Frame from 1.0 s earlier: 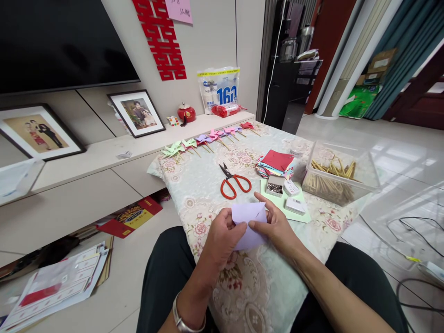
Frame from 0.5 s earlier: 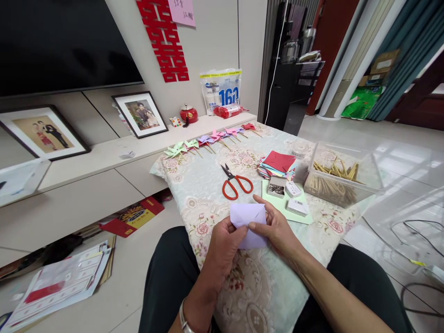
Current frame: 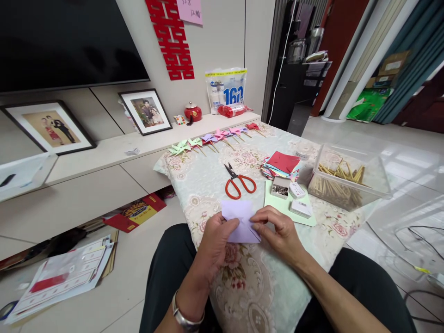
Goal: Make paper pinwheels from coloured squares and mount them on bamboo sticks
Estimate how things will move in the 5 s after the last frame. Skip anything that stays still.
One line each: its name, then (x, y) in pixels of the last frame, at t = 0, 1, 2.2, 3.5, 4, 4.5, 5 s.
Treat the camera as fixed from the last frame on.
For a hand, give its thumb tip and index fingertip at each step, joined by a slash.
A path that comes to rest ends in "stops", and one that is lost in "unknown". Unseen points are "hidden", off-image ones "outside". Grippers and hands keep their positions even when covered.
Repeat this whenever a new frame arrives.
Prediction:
lilac paper square (pinwheel): (241, 222) (241, 220) (243, 221) (245, 225) (248, 229) (253, 232) (254, 231)
left hand: (243, 220)/(244, 214) (246, 226)/(247, 222) (249, 227)/(248, 225) (252, 229)/(249, 231) (247, 233)/(248, 233) (245, 238)/(254, 233) (245, 235)/(247, 230)
right hand: (255, 224)/(251, 222) (250, 232)/(252, 237) (248, 228)/(255, 235) (251, 233)/(258, 238) (265, 213)/(262, 203) (253, 234)/(246, 204) (251, 235)/(245, 204)

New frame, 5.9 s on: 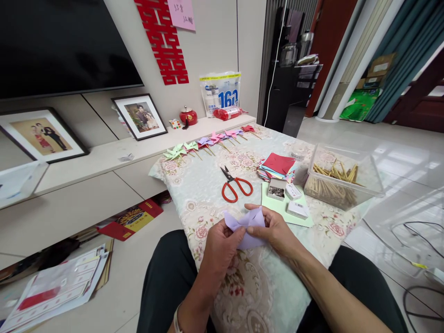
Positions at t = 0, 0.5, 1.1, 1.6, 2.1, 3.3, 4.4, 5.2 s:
lilac paper square (pinwheel): (248, 228) (238, 228) (233, 225) (238, 227) (239, 228) (240, 227) (247, 233) (247, 225)
left hand: (249, 226)/(246, 222) (238, 224)/(241, 215) (235, 224)/(235, 219) (239, 228)/(242, 223) (242, 231)/(243, 227) (240, 232)/(242, 229) (240, 240)/(244, 236) (253, 227)/(248, 225)
right hand: (247, 228)/(245, 207) (251, 223)/(252, 198) (248, 235)/(238, 239) (242, 239)/(248, 243) (244, 237)/(251, 240) (245, 231)/(255, 236) (250, 240)/(239, 209) (248, 227)/(250, 200)

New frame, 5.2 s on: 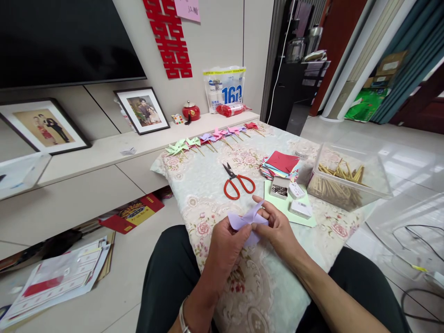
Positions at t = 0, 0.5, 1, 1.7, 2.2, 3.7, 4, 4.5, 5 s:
lilac paper square (pinwheel): (249, 223) (244, 224) (233, 219) (232, 221) (234, 224) (238, 227) stops
left hand: (256, 225)/(251, 222) (244, 225)/(246, 223) (235, 218)/(237, 210) (235, 219)/(237, 212) (236, 223)/(237, 221) (242, 227)/(242, 228) (242, 228)/(242, 229) stops
right hand: (251, 224)/(252, 197) (249, 225)/(247, 204) (254, 225)/(248, 217) (251, 229)/(244, 230) (249, 233)/(241, 236) (249, 232)/(250, 236) stops

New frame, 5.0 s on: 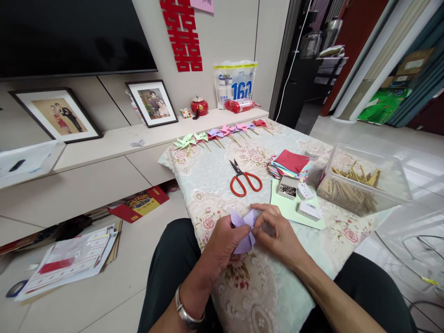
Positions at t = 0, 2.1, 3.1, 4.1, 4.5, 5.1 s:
lilac paper square (pinwheel): (247, 227) (251, 189) stops
left hand: (251, 228)/(249, 230) (257, 190)/(251, 188) (255, 191)/(251, 189) (255, 192)/(251, 190) stops
right hand: (256, 229)/(256, 232) (287, 186)/(285, 191) (288, 187)/(284, 190) (290, 186)/(288, 189) (291, 185)/(288, 189) (294, 185)/(289, 186)

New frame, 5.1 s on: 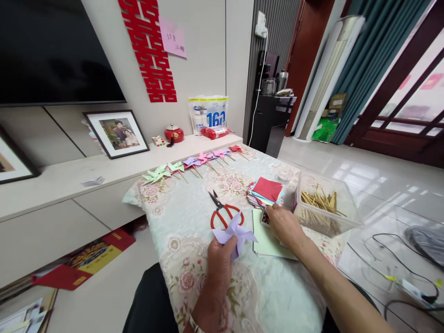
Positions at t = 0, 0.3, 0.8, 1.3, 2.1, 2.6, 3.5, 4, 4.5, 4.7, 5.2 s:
lilac paper square (pinwheel): (234, 233) (235, 235) (236, 236) (237, 238) (231, 234) (224, 228) (234, 220) (235, 220) stops
left hand: (239, 237)/(235, 231) (237, 238)/(234, 232) (240, 240)/(236, 232) (241, 238)/(237, 233) (234, 237)/(233, 233) (226, 229)/(224, 225) (239, 220)/(237, 218) (240, 221)/(239, 219) (242, 222)/(242, 222) stops
right hand: (274, 215)/(269, 216) (274, 216)/(271, 217) (275, 217)/(270, 217) (275, 212)/(274, 217) (243, 216)/(248, 221) (249, 223)/(248, 217) (242, 223)/(240, 223) (244, 222)/(242, 229) stops

